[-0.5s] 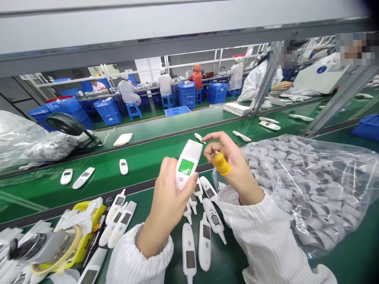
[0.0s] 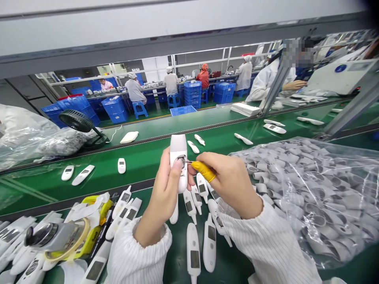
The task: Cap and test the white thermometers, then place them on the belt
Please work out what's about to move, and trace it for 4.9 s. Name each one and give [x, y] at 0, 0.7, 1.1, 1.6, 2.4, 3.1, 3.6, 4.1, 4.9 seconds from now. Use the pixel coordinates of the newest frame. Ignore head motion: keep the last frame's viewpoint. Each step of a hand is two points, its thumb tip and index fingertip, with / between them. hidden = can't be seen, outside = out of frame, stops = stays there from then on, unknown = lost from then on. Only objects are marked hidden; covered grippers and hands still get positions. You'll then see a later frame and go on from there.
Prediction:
white digital thermometer: [179, 163] [186, 171] [182, 165] [191, 165] [203, 171] [184, 152] [170, 158] stops
white digital thermometer: [200, 140] [200, 140] [200, 140] [200, 140] [200, 140] [200, 140] [164, 141] [188, 128] [220, 196]
grey probe cap: [178, 143] [192, 150] [183, 145] [193, 150] [203, 155] hidden hidden hidden hidden
grey probe cap: hidden hidden hidden hidden hidden hidden hidden [246, 160] [222, 159]
small screwdriver: [191, 162] [213, 174] [200, 190] [210, 168] hidden hidden hidden [272, 167] [256, 173]
left hand: [180, 158]/[184, 150] [188, 180]/[196, 163] [187, 176]/[189, 152] [195, 177]/[190, 150] [207, 180]/[207, 157] [187, 156]/[183, 153] [161, 147]/[156, 145] [165, 137]/[172, 140] [221, 192]/[202, 155]
right hand: [201, 163]/[199, 170] [201, 163]/[192, 166] [192, 173]/[187, 177] [187, 172]/[194, 159] [255, 185]/[248, 183] [257, 189]/[244, 185] [259, 188]/[247, 183] [249, 161]/[248, 157] [226, 157]/[212, 146]

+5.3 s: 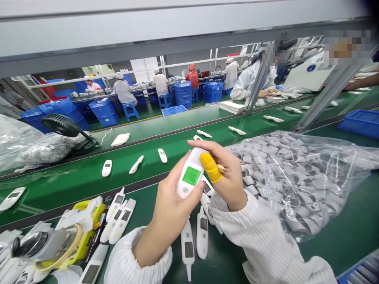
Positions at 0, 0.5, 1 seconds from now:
grey probe cap: [198, 155] [197, 153] [174, 141]
left hand: [203, 178]/[194, 152] [202, 175]/[191, 178] [170, 153]/[178, 153]
right hand: [197, 156]/[188, 144] [199, 151]/[188, 143] [201, 148]/[198, 158]

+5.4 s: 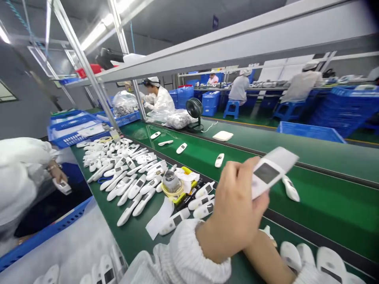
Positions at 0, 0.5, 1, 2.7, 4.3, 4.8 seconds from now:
white digital thermometer: [266, 174] [242, 192] [245, 206] [221, 172] hidden hidden
grey probe cap: [285, 159] [272, 170] [296, 189] [231, 149] hidden hidden
left hand: [258, 187]/[257, 158] [278, 196]/[282, 191] [284, 205]/[287, 190] [236, 178]/[227, 148] unknown

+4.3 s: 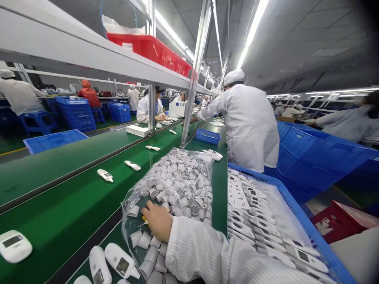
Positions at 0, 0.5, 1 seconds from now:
right hand: [148, 219]/[144, 214] [165, 201]/[160, 196] [166, 202]/[158, 198]

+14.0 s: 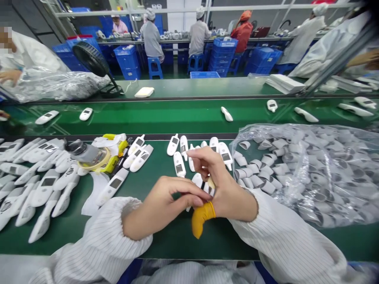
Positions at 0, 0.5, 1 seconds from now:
small screwdriver: [209, 184] [208, 199] hidden
left hand: [204, 197]/[211, 203] [211, 228]/[196, 223] [133, 179]/[135, 185]
right hand: [187, 202]/[187, 156] [186, 218]/[174, 187] [148, 143]/[141, 148]

